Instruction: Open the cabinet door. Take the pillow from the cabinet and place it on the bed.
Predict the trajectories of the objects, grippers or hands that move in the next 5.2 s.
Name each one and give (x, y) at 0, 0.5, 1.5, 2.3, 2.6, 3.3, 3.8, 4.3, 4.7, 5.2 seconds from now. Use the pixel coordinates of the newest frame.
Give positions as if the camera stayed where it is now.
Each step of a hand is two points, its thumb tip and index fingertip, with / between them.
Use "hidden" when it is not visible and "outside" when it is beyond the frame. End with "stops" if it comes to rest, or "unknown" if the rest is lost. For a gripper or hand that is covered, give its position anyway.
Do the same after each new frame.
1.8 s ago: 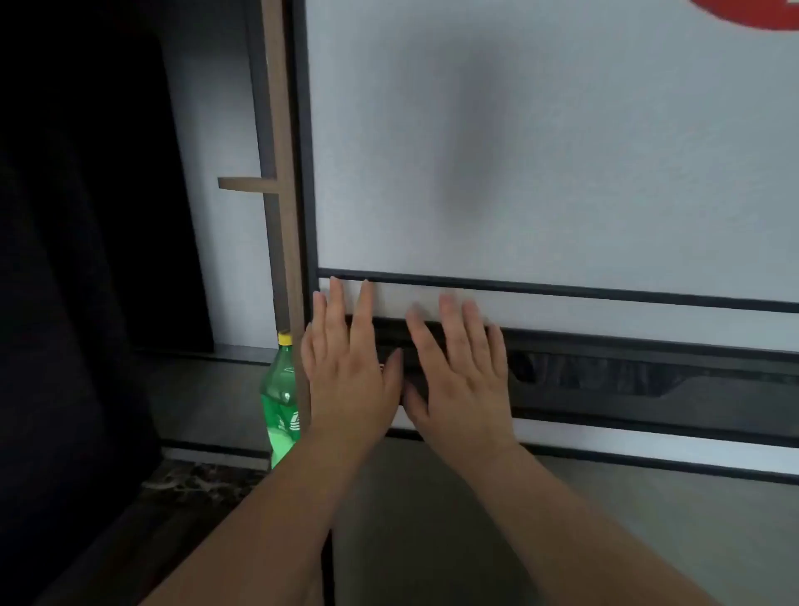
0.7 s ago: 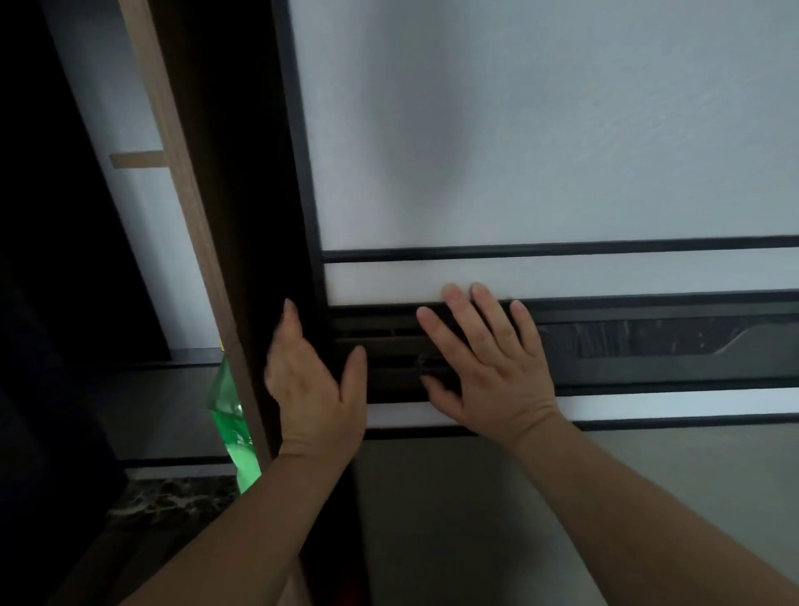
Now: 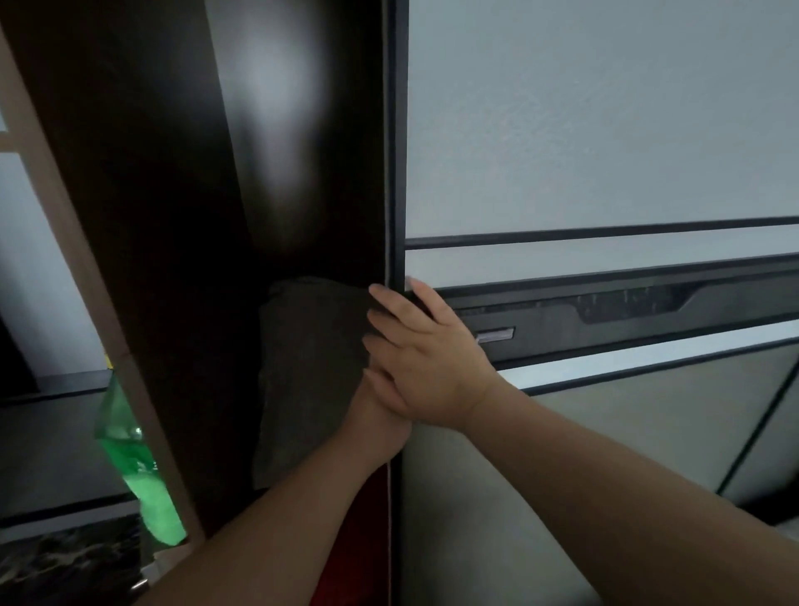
sliding wardrobe door: (599, 294) (680, 288) outside outside stops
grey pillow with orange stripe: (318, 369) (318, 369) (318, 369) (318, 369) (318, 369) (406, 318) (421, 328) (507, 366) (675, 444) outside
left hand: (385, 360)/(406, 355) (508, 366)/(508, 344) (690, 337)/(685, 330) (495, 346)/(485, 331) (381, 350)/(353, 334) (391, 345)/(372, 330) (384, 343)/(371, 367) (401, 328)/(366, 361) (473, 333)/(413, 358) (632, 401)/(534, 397)
right hand: (372, 363)/(380, 339) (489, 339)/(493, 329) (680, 320)/(682, 309) (531, 368)/(523, 346) (467, 346)/(487, 310) (460, 352)/(467, 324) (481, 346)/(486, 353) (534, 337)/(547, 354) (643, 375)/(677, 402) outside

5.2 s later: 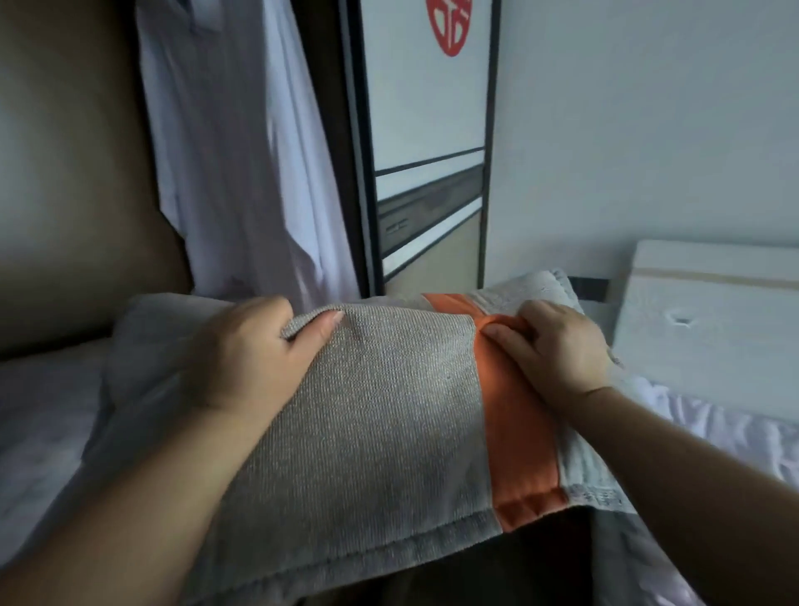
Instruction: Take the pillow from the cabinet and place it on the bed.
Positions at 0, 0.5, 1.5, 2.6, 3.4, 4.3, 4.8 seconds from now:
grey pillow with orange stripe: (381, 406) (644, 372) (739, 330) outside outside outside outside
left hand: (334, 311)/(268, 346) (618, 281)/(564, 293) (742, 292)/(702, 286) outside outside outside outside
right hand: (489, 326)/(526, 338) (768, 337)/outside outside outside outside outside outside

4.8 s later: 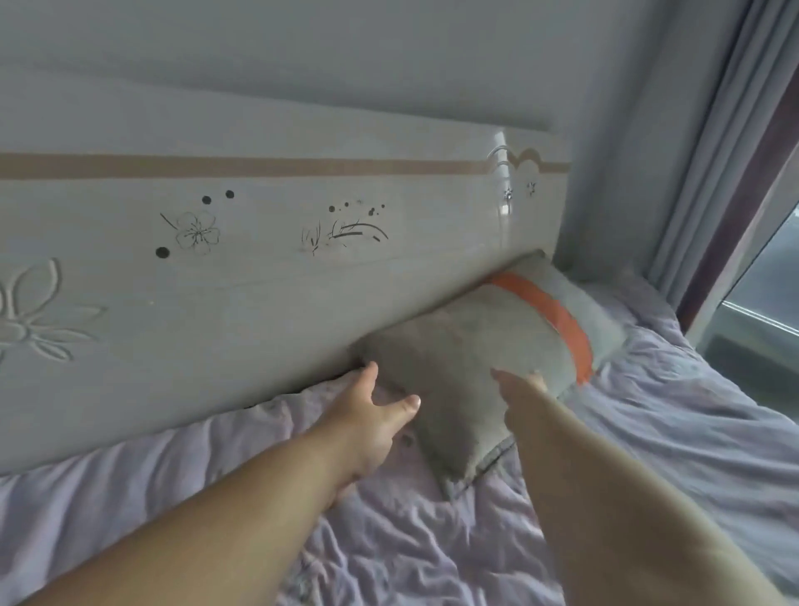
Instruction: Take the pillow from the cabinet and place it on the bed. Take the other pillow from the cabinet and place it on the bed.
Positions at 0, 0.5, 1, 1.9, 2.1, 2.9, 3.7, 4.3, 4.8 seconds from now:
left hand: (416, 389)/(371, 353) (377, 371)/(341, 320) outside unknown
right hand: (492, 371)/(526, 374) (421, 360)/(454, 330) outside unknown

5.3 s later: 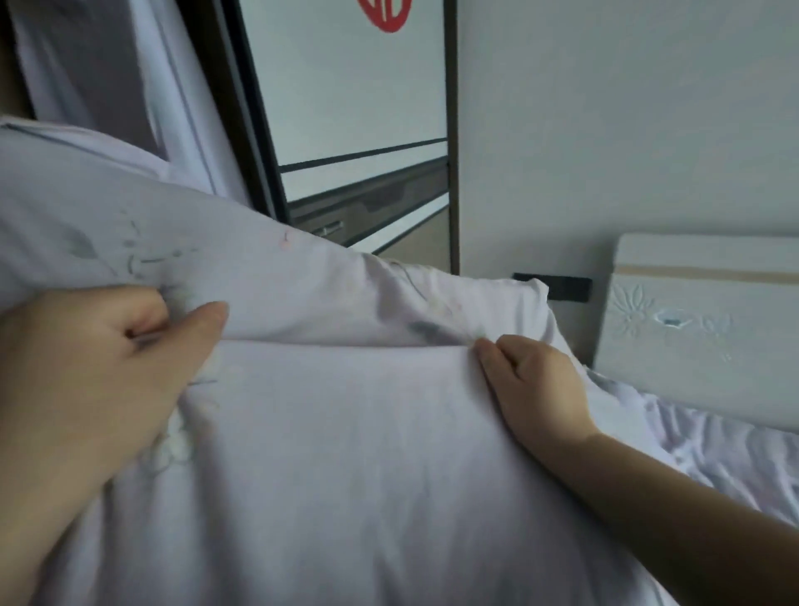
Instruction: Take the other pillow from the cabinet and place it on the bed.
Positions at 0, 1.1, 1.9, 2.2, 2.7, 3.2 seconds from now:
lilac floral pillow: (331, 400) (751, 382) (791, 420) outside (783, 471) (785, 477)
left hand: (215, 300)/(173, 341) (714, 344)/(669, 327) (770, 382)/(729, 380) (786, 401)/(754, 390) (758, 470)/(742, 444) (757, 474)/(744, 444)
right hand: (483, 337)/(512, 384) outside outside outside outside outside

